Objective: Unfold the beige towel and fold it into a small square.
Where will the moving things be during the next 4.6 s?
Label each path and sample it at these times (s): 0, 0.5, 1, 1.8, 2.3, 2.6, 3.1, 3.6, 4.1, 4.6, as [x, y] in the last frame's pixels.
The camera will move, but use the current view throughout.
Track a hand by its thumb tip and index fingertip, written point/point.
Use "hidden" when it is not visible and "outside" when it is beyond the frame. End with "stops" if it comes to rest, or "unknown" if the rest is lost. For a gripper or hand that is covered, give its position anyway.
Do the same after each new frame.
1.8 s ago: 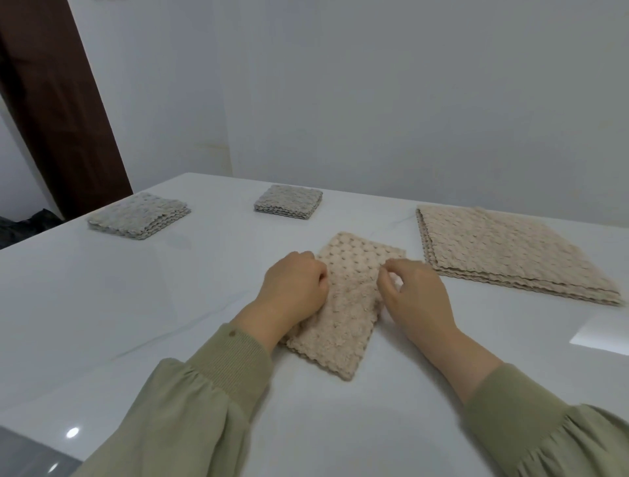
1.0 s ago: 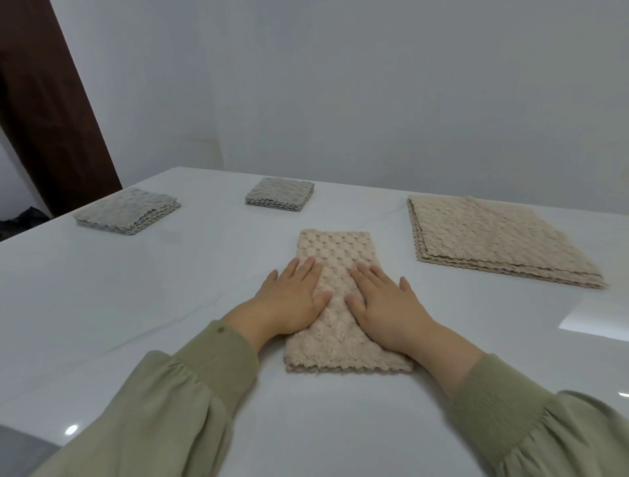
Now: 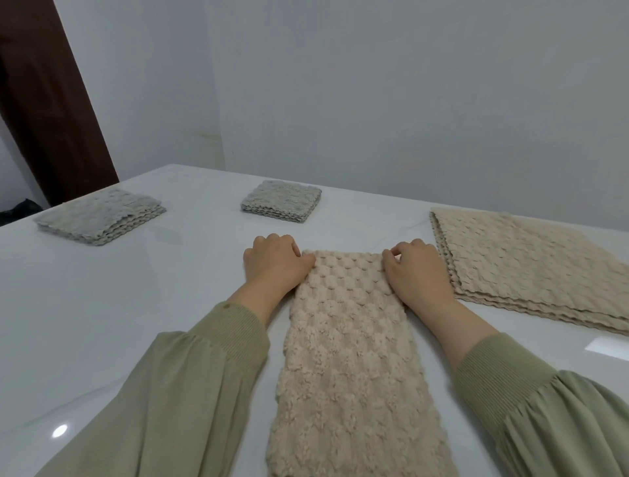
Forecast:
beige textured towel: [351, 339] [350, 338] [350, 336] [351, 332] [352, 303] [353, 315] [351, 311] [353, 322] stops
left hand: [311, 248]/[298, 253] [313, 253]/[304, 254] [309, 244]/[306, 246] [305, 246]/[313, 243] [312, 234]/[323, 232] [310, 269]/[307, 275] [310, 304]/[294, 259] [306, 329]/[313, 302] [313, 346]/[304, 329] [317, 364]/[309, 348]
right hand: [391, 250]/[394, 264] [376, 256]/[388, 258] [378, 246]/[384, 246] [379, 249]/[372, 247] [401, 240]/[385, 234] [400, 274]/[394, 281] [403, 311]/[389, 305] [417, 324]/[406, 318] [424, 335]/[414, 335] [417, 334]/[409, 339]

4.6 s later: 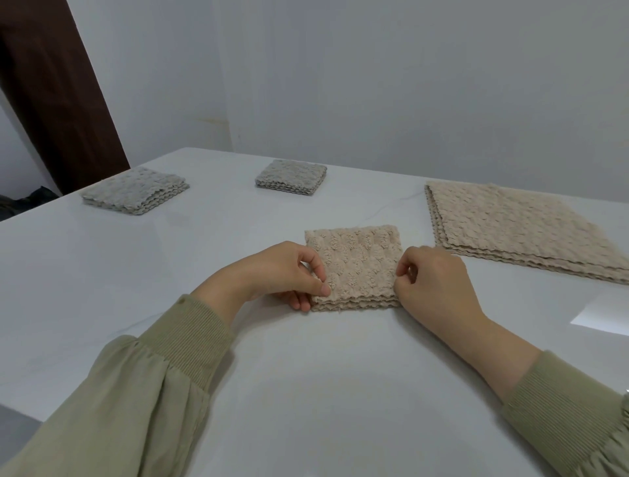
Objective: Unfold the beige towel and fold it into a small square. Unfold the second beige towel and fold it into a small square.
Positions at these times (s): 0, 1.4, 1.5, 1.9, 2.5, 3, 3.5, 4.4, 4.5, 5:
beige textured towel: [356, 266] [351, 269] [355, 272] [362, 271] [350, 272] [242, 273] [233, 275] [198, 275] stops
left hand: [330, 294]/[323, 282] [338, 232]/[341, 215] [346, 253]/[346, 232] [344, 257]/[346, 233] [340, 253]/[331, 276] [208, 239]/[195, 269] [204, 266]/[208, 238] [320, 253]/[318, 232] [363, 254]/[356, 231] [424, 254]/[413, 234]
right hand: [408, 272]/[401, 276] [369, 242]/[363, 222] [367, 254]/[363, 234] [392, 240]/[379, 231] [366, 246]/[363, 234] [246, 256]/[259, 243] [218, 282]/[238, 246] [365, 253]/[370, 234] [404, 256]/[409, 238] [444, 235]/[451, 212]

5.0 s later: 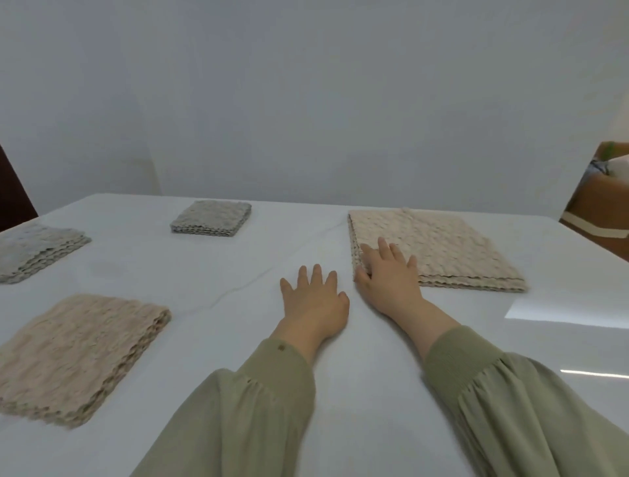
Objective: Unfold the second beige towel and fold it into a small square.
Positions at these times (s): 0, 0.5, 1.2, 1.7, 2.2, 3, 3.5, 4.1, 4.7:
beige textured towel: [430, 244] [459, 237] [463, 237] [462, 235] [434, 241] [436, 249] [354, 286] [336, 301] [315, 313]
left hand: [340, 287]/[331, 266] [356, 283]/[352, 258] [359, 281]/[352, 257] [359, 280]/[351, 258] [354, 276]/[346, 255] [310, 264]/[313, 245] [245, 278]/[254, 268] [248, 278]/[253, 282] [321, 328]/[312, 297]
right hand: [358, 265]/[363, 241] [399, 254]/[402, 239] [430, 251]/[423, 258] [424, 247]/[430, 264] [441, 208]/[433, 200] [410, 225]/[407, 232] [315, 294]/[322, 269] [317, 316]/[313, 292] [335, 289]/[353, 308]

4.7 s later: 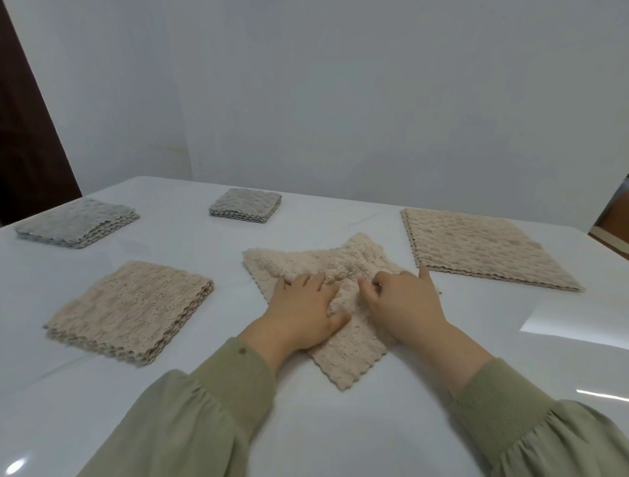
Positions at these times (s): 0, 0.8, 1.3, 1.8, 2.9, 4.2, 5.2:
beige textured towel: [342, 295] [339, 312] [337, 310] [338, 310] [339, 314] [339, 281] [341, 286]
left hand: [348, 309]/[339, 282] [342, 314]/[338, 276] [329, 318]/[324, 279] [315, 256]/[297, 273] [273, 251]/[275, 247] [268, 231]/[276, 238] [270, 277]/[265, 259]
right hand: [362, 274]/[377, 294] [354, 298]/[366, 283] [361, 282]/[364, 253] [359, 276]/[364, 284] [378, 253]/[377, 243] [395, 236]/[385, 230] [416, 294]/[414, 277]

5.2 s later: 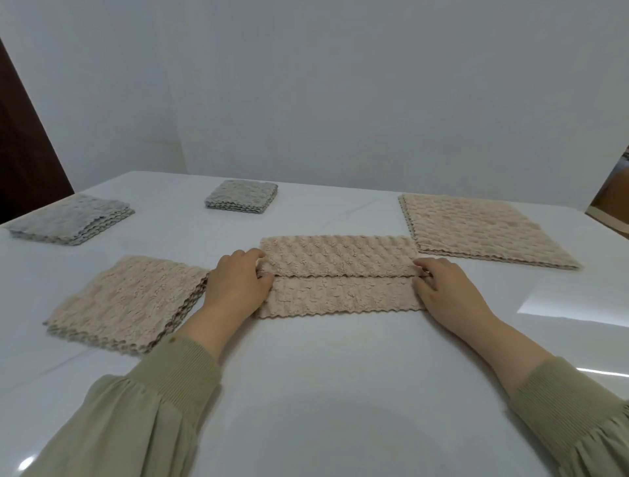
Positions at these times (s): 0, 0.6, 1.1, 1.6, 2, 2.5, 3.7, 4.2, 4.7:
left hand: [270, 267]/[263, 249] [261, 251]/[266, 256] [273, 265]/[278, 261] [277, 256]/[283, 256] [270, 274]/[275, 270] [268, 263]/[273, 259] [273, 286]/[274, 284] [270, 282]/[271, 282] [321, 255]/[316, 240]
right hand: [416, 278]/[413, 261] [445, 255]/[438, 255] [439, 255]/[424, 249] [437, 252]/[422, 245] [432, 270]/[422, 272] [430, 265]/[421, 247] [442, 278]/[427, 274] [440, 280]/[431, 284] [353, 244]/[349, 228]

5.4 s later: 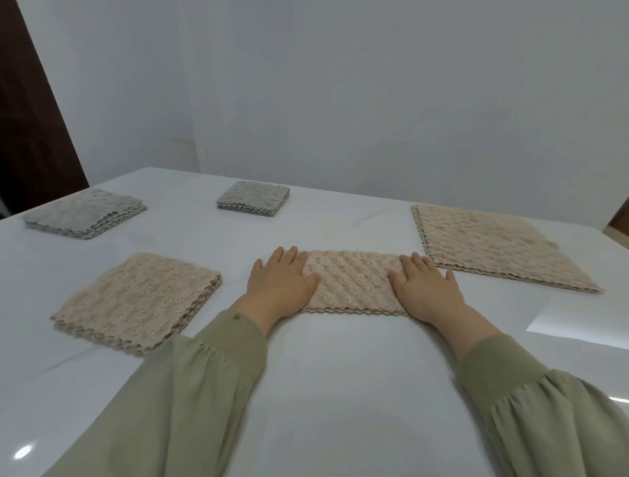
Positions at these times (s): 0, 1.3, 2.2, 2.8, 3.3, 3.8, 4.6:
beige textured towel: [354, 282] [354, 301] [354, 304] [353, 300] [355, 310] [356, 316] [352, 311]
left hand: [316, 270]/[304, 248] [331, 279]/[313, 302] [347, 324]/[340, 283] [311, 264]/[309, 252] [316, 233]/[307, 244] [327, 238]/[312, 241] [320, 241]/[318, 227]
right hand: [395, 269]/[404, 256] [384, 288]/[378, 279] [369, 312]/[373, 284] [390, 268]/[387, 271] [385, 241]/[388, 242] [373, 242]/[380, 240] [375, 239]/[373, 226]

